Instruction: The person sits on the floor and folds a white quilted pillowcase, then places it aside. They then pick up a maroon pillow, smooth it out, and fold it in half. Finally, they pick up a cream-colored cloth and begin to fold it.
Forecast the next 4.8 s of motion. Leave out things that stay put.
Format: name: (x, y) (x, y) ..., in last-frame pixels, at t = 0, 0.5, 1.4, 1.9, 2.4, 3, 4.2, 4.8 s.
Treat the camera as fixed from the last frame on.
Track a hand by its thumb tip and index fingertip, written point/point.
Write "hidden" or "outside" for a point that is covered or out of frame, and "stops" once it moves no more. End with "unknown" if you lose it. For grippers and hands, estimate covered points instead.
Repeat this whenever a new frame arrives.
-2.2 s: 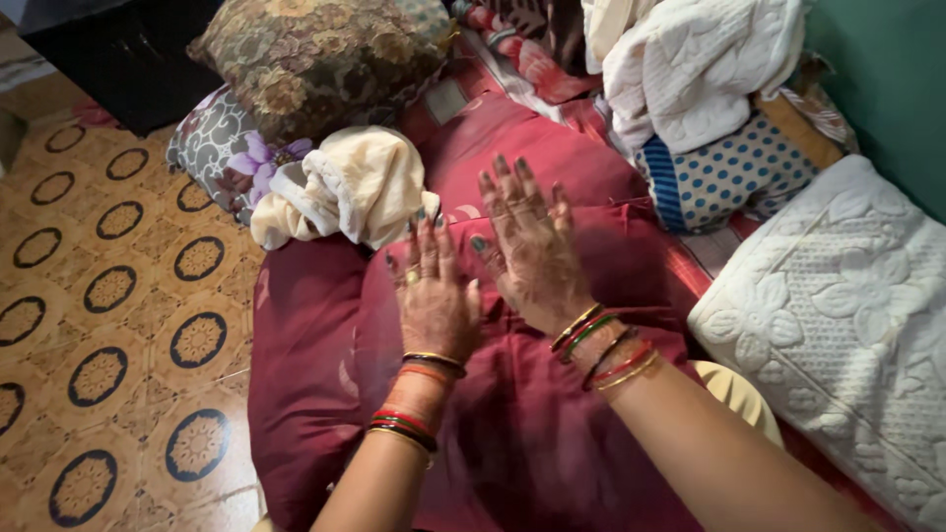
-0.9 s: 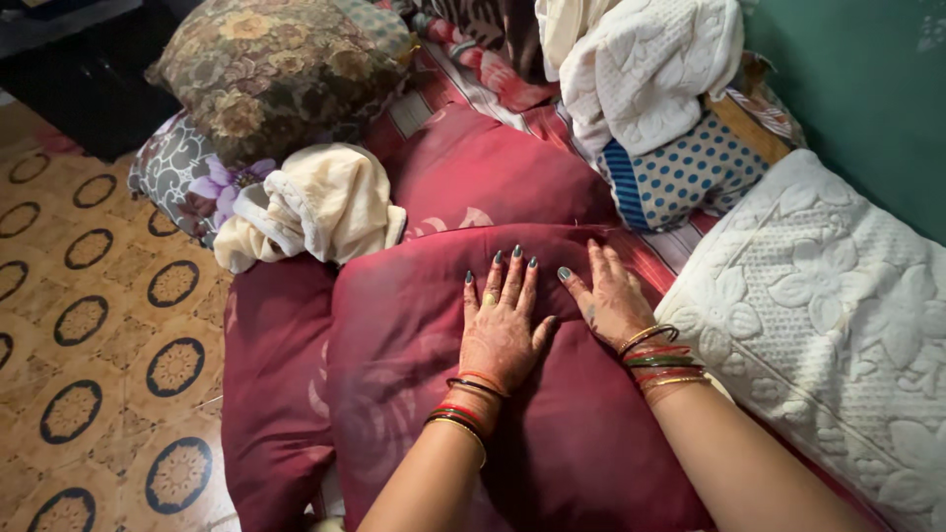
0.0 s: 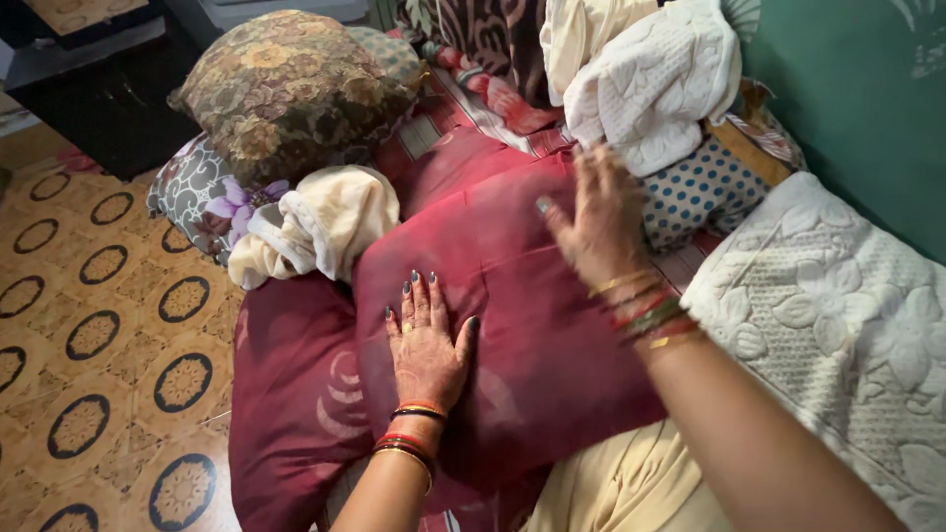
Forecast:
left hand: (476, 316)/(433, 271) (466, 326)/(436, 280) (441, 348)/(410, 305) (445, 369)/(401, 325) (461, 386)/(430, 342) (505, 387)/(474, 334) (561, 392)/(543, 331) (555, 391)/(542, 332)
right hand: (544, 200)/(583, 140) (495, 312)/(501, 259) (455, 353)/(450, 301) (448, 369)/(455, 304) (474, 385)/(464, 334) (515, 354)/(515, 301) (616, 336)/(644, 281) (583, 350)/(580, 297)

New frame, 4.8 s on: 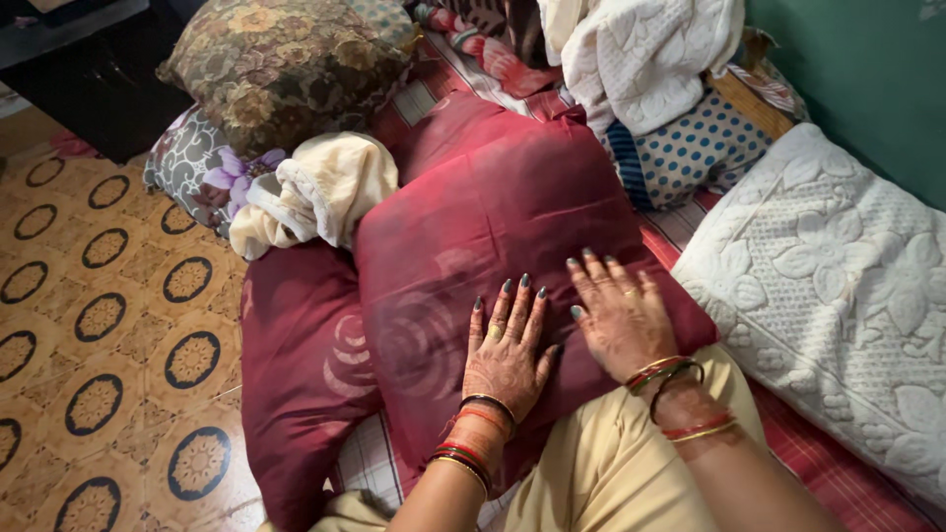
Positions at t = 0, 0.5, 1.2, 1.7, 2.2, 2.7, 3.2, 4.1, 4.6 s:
left hand: (555, 348)/(540, 291) (551, 347)/(538, 291) (451, 335)/(420, 292) (496, 308)/(464, 263) (427, 313)/(382, 281) (425, 325)/(381, 294) (427, 324)/(381, 292) (429, 326)/(383, 295) (514, 286)/(498, 233)
right hand: (581, 308)/(578, 256) (594, 273)/(611, 228) (504, 315)/(511, 259) (511, 318)/(512, 259) (494, 309)/(502, 257) (446, 306)/(442, 256) (535, 236)/(557, 184) (518, 223)/(533, 171) (523, 254)/(520, 207)

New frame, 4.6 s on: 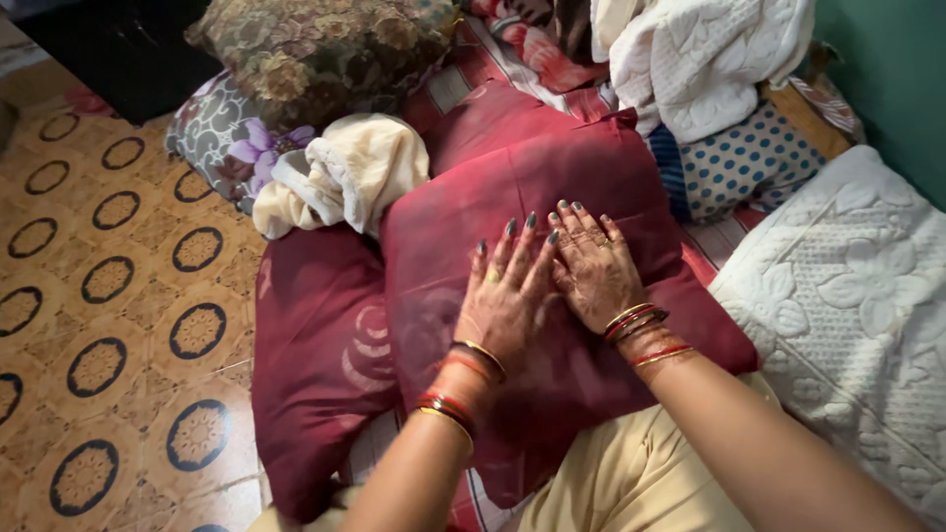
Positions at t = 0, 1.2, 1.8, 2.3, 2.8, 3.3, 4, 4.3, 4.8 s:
cream quilted pillowcase: (372, 166) (416, 168) (476, 269) (508, 312) (505, 328) (463, 142) (512, 207) (507, 210) (499, 212)
left hand: (544, 296)/(531, 239) (486, 230)/(490, 196) (553, 362)/(552, 354) (456, 284)/(420, 213) (481, 337)/(460, 298) (437, 251)/(419, 186) (483, 281)/(478, 251) (478, 267)/(469, 240) (441, 222)/(424, 194)
right hand: (556, 263)/(556, 212) (552, 268)/(552, 220) (543, 283)/(555, 235) (547, 289)/(541, 277) (539, 318)/(558, 287) (534, 219)/(556, 125) (608, 217)/(609, 200) (592, 242)/(598, 213) (557, 276)/(572, 233)

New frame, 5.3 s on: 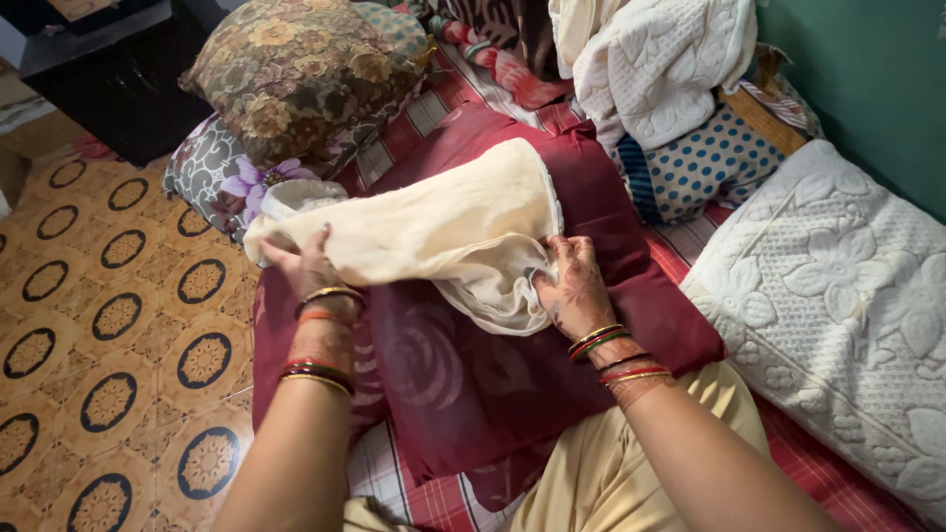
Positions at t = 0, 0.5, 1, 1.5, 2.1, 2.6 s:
left hand: (326, 232)/(262, 237) (352, 243)/(364, 238) (393, 256)/(390, 243) (400, 254)/(381, 250) (422, 261)/(389, 213) (429, 275)/(398, 236)
right hand: (535, 276)/(547, 236) (534, 264)/(532, 233) (550, 232)/(539, 208) (552, 227)/(555, 193) (516, 288)/(508, 225) (522, 244)/(515, 223)

